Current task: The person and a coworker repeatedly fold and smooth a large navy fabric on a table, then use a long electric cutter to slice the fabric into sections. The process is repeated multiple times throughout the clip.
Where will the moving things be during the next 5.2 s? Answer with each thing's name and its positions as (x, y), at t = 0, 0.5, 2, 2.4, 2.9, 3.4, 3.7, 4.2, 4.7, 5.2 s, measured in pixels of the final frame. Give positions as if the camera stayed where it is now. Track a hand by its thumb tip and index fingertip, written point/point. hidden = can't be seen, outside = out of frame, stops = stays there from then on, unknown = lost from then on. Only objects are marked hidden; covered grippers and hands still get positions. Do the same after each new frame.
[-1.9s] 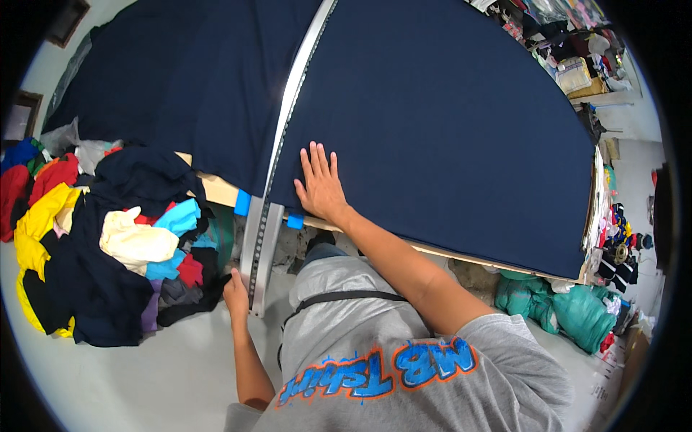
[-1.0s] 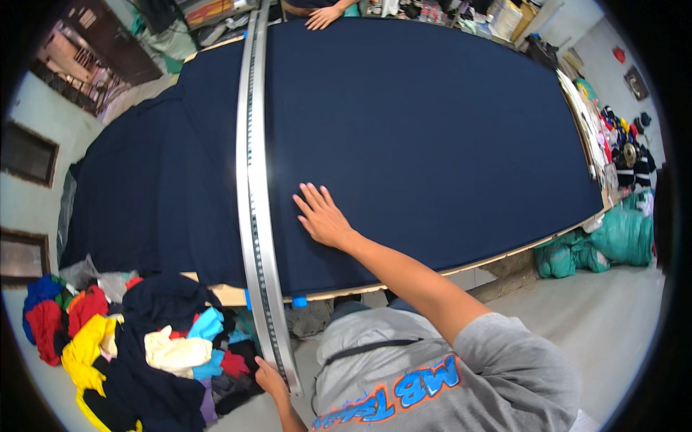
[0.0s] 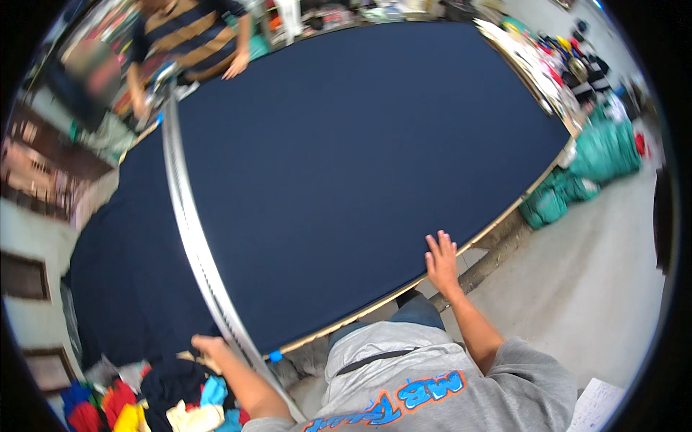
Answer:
large navy fabric: (135, 270) (191, 182) (557, 84) (547, 75) (550, 75) (548, 87) (542, 92) (537, 91) (524, 91) (521, 101)
long brown bar with white taped ends: (519, 70) (519, 70) (526, 78) (530, 80) (535, 77) (537, 83) stops
left hand: (194, 335)/(202, 336) (191, 254)/(189, 246) (563, 120)/(551, 128) (556, 125)/(546, 137) (558, 117)/(548, 126) (564, 128)/(562, 134) (562, 135)/(557, 139) (525, 142)/(513, 141) (533, 132)/(522, 138) (510, 146)/(501, 151)
right hand: (428, 254)/(430, 236) (512, 237)/(516, 224) (536, 119)/(537, 105) (547, 122)/(545, 107) (551, 117)/(549, 108) (561, 123)/(557, 131) (565, 128)/(561, 129) (574, 114)/(569, 115) (558, 137)/(556, 137) (561, 139)/(559, 141)

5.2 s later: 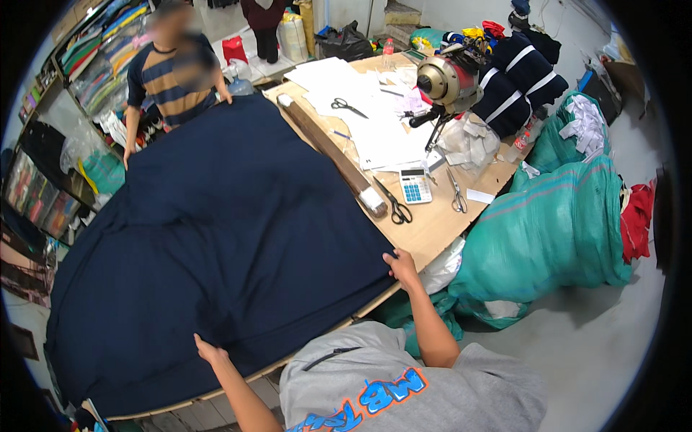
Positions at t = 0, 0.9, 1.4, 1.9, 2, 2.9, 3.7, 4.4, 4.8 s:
large navy fabric: (222, 248) (231, 257) (234, 260) (232, 265) (233, 266) (238, 258) (224, 247) stops
left hand: (192, 331)/(201, 328) (205, 374)/(210, 379) (188, 387)/(193, 385) (202, 393)/(207, 393) (203, 391)/(209, 392) (204, 391)/(210, 393) (220, 342)/(213, 339) (275, 340)/(258, 331) (276, 349)/(260, 342)
right hand: (383, 256)/(390, 254) (398, 256)/(400, 255) (403, 250)/(406, 250) (407, 251)/(409, 253) (408, 252)/(410, 253) (409, 255)/(412, 257) (392, 249)/(396, 242) (397, 252)/(405, 236) (361, 208)/(357, 183)

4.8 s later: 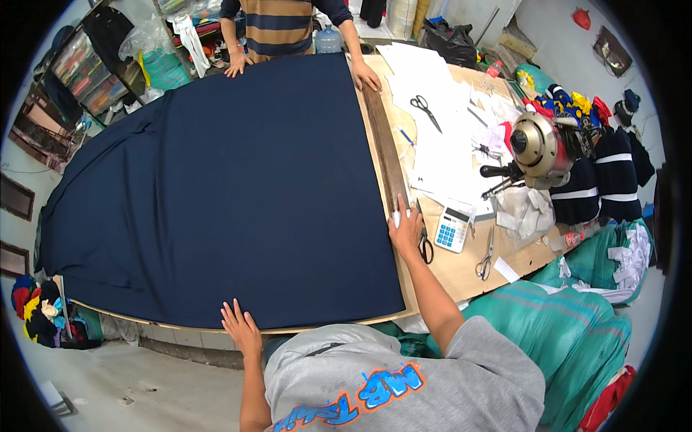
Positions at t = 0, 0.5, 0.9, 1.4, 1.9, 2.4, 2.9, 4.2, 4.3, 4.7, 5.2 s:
large navy fabric: (232, 194) (232, 194) (232, 194) (232, 194) (128, 227) (112, 231) (92, 235) (86, 241) stops
long brown bar with white taped ends: (385, 146) (355, 131) (324, 147) stops
left hand: (245, 315)/(233, 301) (250, 313)/(237, 300) (230, 327)/(229, 318) (183, 370)/(185, 367) (131, 360)/(135, 355) (89, 306)/(93, 303) (75, 271)/(78, 277) (66, 287)/(72, 289) (64, 284)/(70, 282) (63, 276)/(69, 277) (71, 284)/(72, 286)
right hand: (391, 221)/(400, 195) (370, 206)/(382, 180) (335, 215)/(343, 197) (162, 306)/(159, 302) (150, 275)/(153, 265) (130, 276)/(130, 272) (124, 274)/(125, 271) (110, 302)/(110, 300) (111, 302)/(112, 300) (106, 298)/(107, 299) (103, 302)/(103, 300)

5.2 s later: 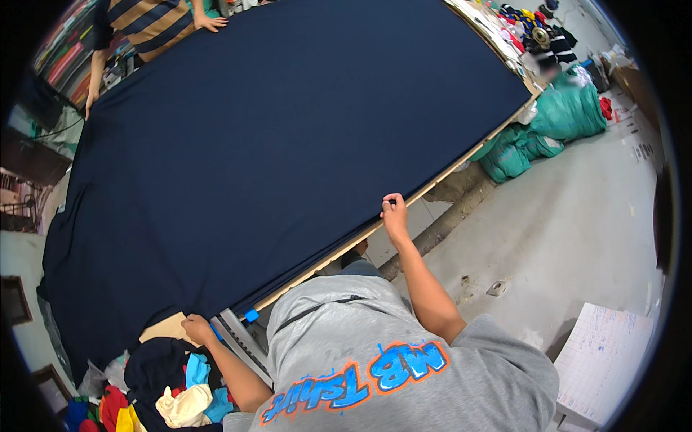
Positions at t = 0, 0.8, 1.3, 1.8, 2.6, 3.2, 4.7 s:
large navy fabric: (265, 146) (259, 159) (253, 169) (252, 179) (245, 169) (373, 71) (373, 71)
left hand: (188, 315)/(188, 321) (192, 334)/(198, 336) (208, 295)/(196, 292) (212, 316)/(212, 322) (210, 325)/(206, 324) (272, 241)/(259, 225) (267, 237)/(250, 249)
right hand: (385, 202)/(384, 199) (388, 202)/(387, 200) (391, 200)/(390, 198) (378, 208)/(378, 206) (341, 237)/(339, 235) (329, 212)/(330, 189) (473, 135)/(485, 138)

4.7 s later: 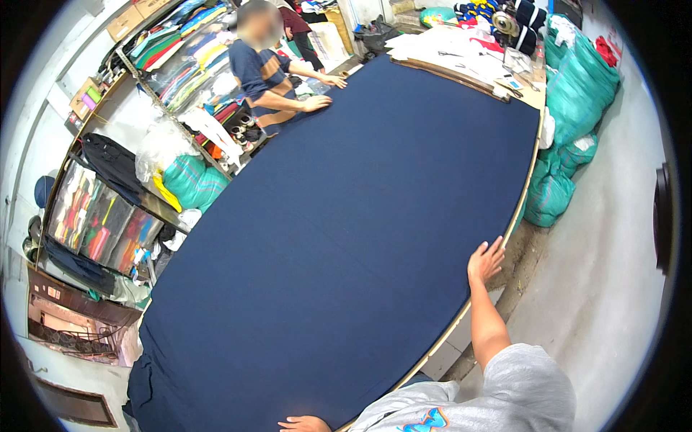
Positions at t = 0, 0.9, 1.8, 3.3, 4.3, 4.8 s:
large navy fabric: (341, 238) (341, 238) (341, 238) (264, 327) (257, 332) (252, 334)
left hand: (286, 418)/(276, 424) (285, 413)/(272, 419) (294, 411)/(281, 415) (287, 419)/outside stops
right hand: (485, 243)/(502, 236) (511, 257)/(498, 268) (426, 346)/(428, 342) (352, 416)/(349, 414) (369, 428)/(367, 427) (365, 429)/(365, 426)

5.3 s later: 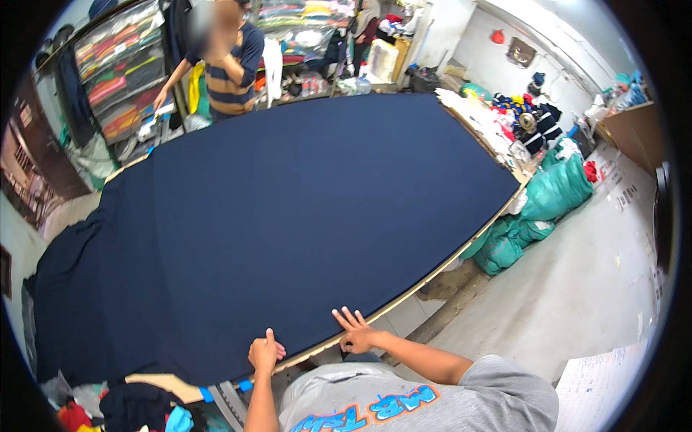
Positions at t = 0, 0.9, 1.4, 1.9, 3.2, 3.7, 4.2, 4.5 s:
large navy fabric: (276, 227) (218, 272) (218, 272) (218, 272) (218, 272) (218, 272) (218, 272) (116, 284)
long metal cutter rail: (229, 403) (229, 403) (229, 403) (229, 403) (179, 300) (174, 300) (178, 277) (178, 277)
electric cutter with blue handle: (154, 130) (154, 130) (154, 130) (217, 407) hidden hidden (154, 130) (154, 130)
left hand: (269, 329)/(282, 351) (224, 376)/(218, 369) (195, 361)/(188, 359) outside/(225, 431) outside outside (212, 421)/(214, 420) (182, 369)/(179, 379)
right hand: (346, 351)/(346, 349) (271, 375)/(252, 366) (296, 320)/(285, 309) (300, 317)/(287, 303) (231, 338)/(221, 318) (226, 379)/(217, 368) (252, 300)/(245, 286) (357, 250)/(356, 235)

